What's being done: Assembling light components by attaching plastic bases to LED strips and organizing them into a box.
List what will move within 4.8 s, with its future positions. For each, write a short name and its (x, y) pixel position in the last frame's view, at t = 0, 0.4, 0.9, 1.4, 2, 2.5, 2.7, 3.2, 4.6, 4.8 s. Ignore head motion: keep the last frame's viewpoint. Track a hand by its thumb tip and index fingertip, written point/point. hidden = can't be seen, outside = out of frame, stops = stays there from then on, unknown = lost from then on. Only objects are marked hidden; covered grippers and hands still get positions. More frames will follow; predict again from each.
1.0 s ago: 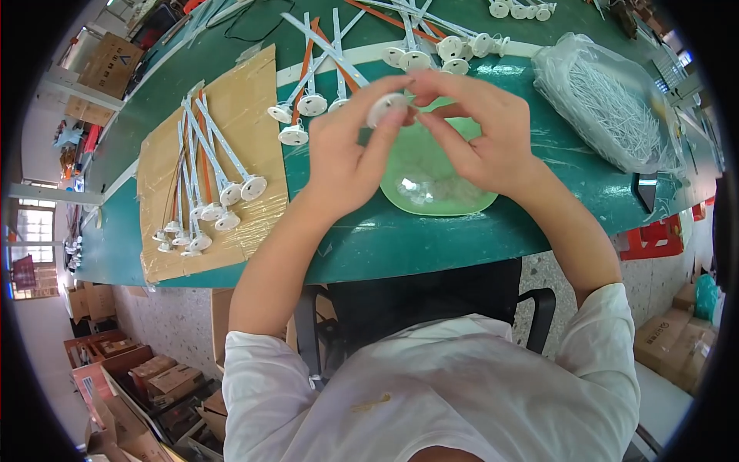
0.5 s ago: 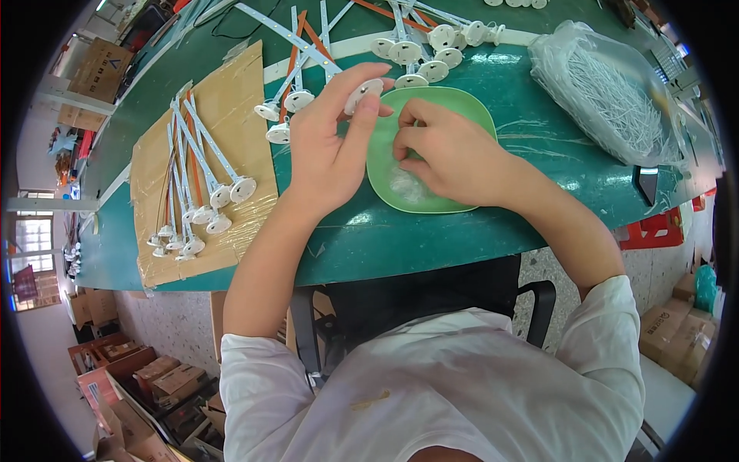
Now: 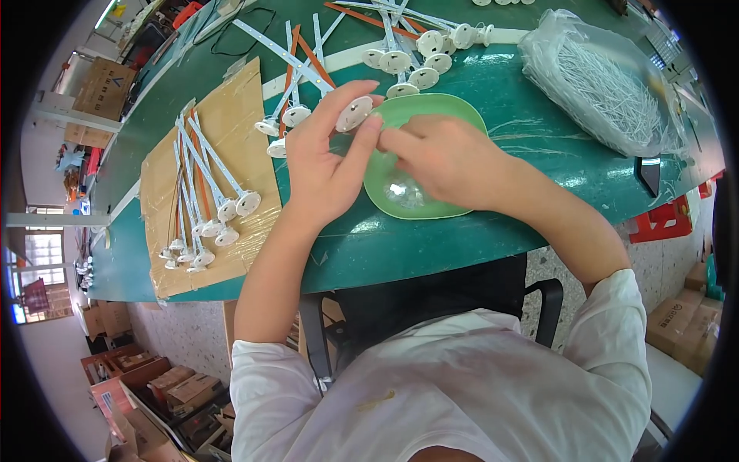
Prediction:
LED strip with round white base: (303, 69) (328, 65) (310, 66) (319, 69) (296, 110) (311, 113) (296, 115) (151, 140) (187, 180) (187, 180)
LED strip with round white base: (323, 73) (323, 73) (323, 73) (323, 73) (323, 73) (323, 73) (323, 73) (323, 73) (321, 28) (299, 47)
left hand: (377, 118)/(374, 86) (384, 132)/(377, 96) (368, 122)/(349, 92) (374, 128)/(348, 94) (371, 133)/(358, 61) (385, 139)/(377, 75) (384, 141)/(376, 79) (184, 160)/(195, 133) (374, 95)/(406, 78) (397, 139)/(401, 109)
right hand: (409, 162)/(402, 153) (412, 129)/(416, 112) (414, 139)/(408, 124) (405, 124)/(400, 117) (420, 125)/(418, 117) (412, 131)/(410, 127) (410, 130)/(404, 123) (362, 87)/(354, 83) (418, 104)/(412, 88) (414, 135)/(414, 102)

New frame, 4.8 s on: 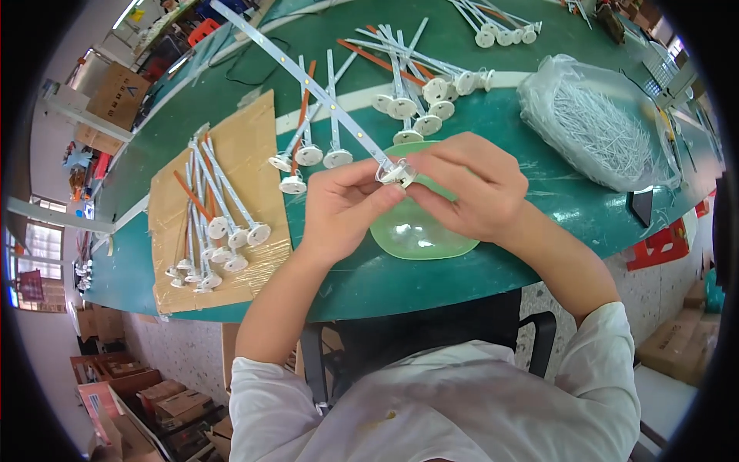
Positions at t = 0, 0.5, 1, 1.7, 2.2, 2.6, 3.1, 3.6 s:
LED strip with round white base: (316, 90) (360, 120) (381, 118) (344, 117) (339, 117) (340, 116) (340, 112) (344, 110)
left hand: (402, 187)/(406, 158) (412, 219)/(403, 187) (407, 206)/(401, 165) (386, 162)/(392, 135) (394, 176)/(394, 143) (398, 183)/(391, 146) (390, 177)/(382, 142) (399, 185)/(392, 140)
right hand: (417, 183)/(419, 155) (418, 204)/(418, 184) (420, 195)/(418, 185) (429, 202)/(415, 192) (423, 193)/(415, 184) (419, 177)/(414, 172) (421, 191)/(420, 175) (428, 177)/(424, 166)

